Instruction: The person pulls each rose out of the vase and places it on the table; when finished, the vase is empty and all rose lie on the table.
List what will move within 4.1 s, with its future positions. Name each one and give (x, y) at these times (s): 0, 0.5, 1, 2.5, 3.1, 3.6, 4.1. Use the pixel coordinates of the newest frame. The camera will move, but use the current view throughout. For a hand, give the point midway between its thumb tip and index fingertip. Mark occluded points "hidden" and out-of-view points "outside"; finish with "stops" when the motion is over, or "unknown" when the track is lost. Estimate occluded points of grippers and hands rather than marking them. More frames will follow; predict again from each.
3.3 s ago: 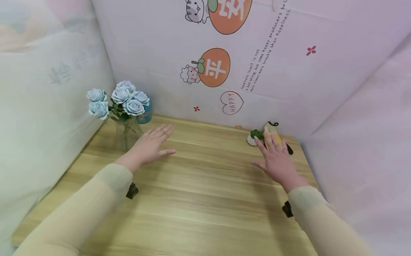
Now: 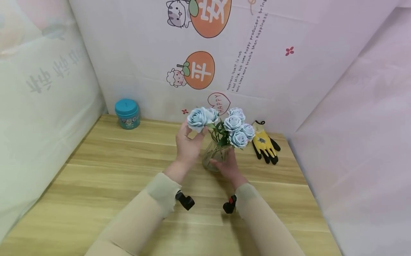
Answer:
pale blue rose: (198, 121) (121, 113) (129, 137) (117, 138) stops
pale blue rose: (213, 117) (213, 117) (213, 117) (213, 117) (212, 119) (205, 109) (173, 86)
left hand: (208, 122) (139, 119) (129, 145) (153, 131) (218, 130) (215, 117) (186, 97)

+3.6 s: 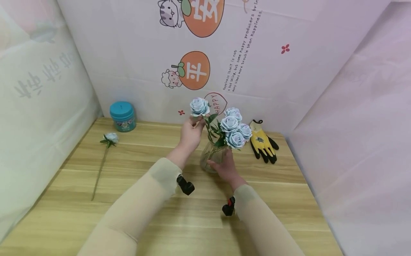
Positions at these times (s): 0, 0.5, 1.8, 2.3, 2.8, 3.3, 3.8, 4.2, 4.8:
pale blue rose: (200, 110) (164, 88) (129, 138) stops
pale blue rose: (229, 125) (229, 125) (229, 125) (229, 125) (229, 125) (229, 125) (225, 123) (217, 113) (171, 81)
left hand: (211, 117) (179, 98) (132, 145) (136, 140) (196, 130) (231, 146) (227, 132) (222, 119) (184, 95)

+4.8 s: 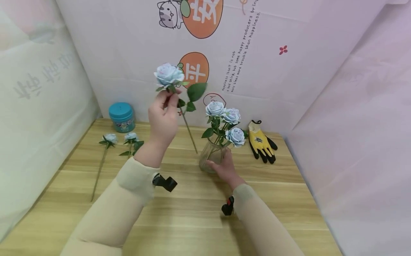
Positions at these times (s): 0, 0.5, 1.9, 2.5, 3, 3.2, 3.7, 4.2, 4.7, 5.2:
pale blue rose: (171, 81) (150, 120) hidden (151, 140) stops
pale blue rose: (215, 111) (215, 111) (215, 111) (219, 118) (219, 120) (218, 116) (212, 93) (185, 83) (171, 129) (172, 138)
left hand: (184, 95) (155, 128) (175, 129) (220, 134) (224, 131) (225, 127) (218, 109) (192, 103) (177, 137) (175, 144)

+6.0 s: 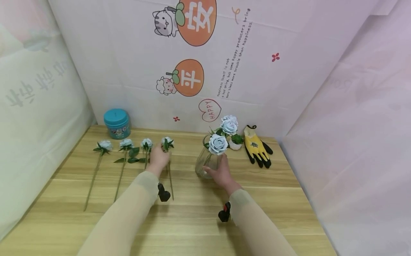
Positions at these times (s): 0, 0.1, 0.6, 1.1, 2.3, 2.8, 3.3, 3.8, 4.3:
clear glass vase: (207, 159) (207, 160) (206, 159) (198, 156) stops
pale blue rose: (218, 146) (218, 146) (218, 146) (204, 141) (258, 117) (268, 111) (230, 147) (221, 155) (218, 156)
left hand: (171, 147) (175, 142) (214, 154) (204, 151) stops
right hand: (216, 158) (216, 158) (212, 159) (209, 151) (239, 124) (258, 127) (233, 156) (225, 166) (225, 154)

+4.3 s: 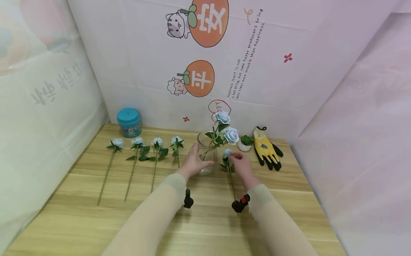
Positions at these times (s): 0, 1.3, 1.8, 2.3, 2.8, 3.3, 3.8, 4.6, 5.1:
pale blue rose with pink tinge: (231, 137) (245, 117) (286, 102) (262, 135) (249, 153) (248, 157) (241, 157) stops
right hand: (234, 155) (238, 122) (273, 110) (265, 143) (253, 161) (251, 165) (251, 164) (224, 137) (216, 136)

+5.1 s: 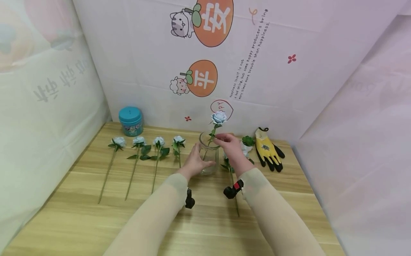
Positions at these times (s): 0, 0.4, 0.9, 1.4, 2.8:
pale blue rose: (219, 120) (223, 122) (234, 100) (286, 77) (257, 157)
right hand: (218, 137) (216, 133) (225, 108) (268, 91) (267, 167)

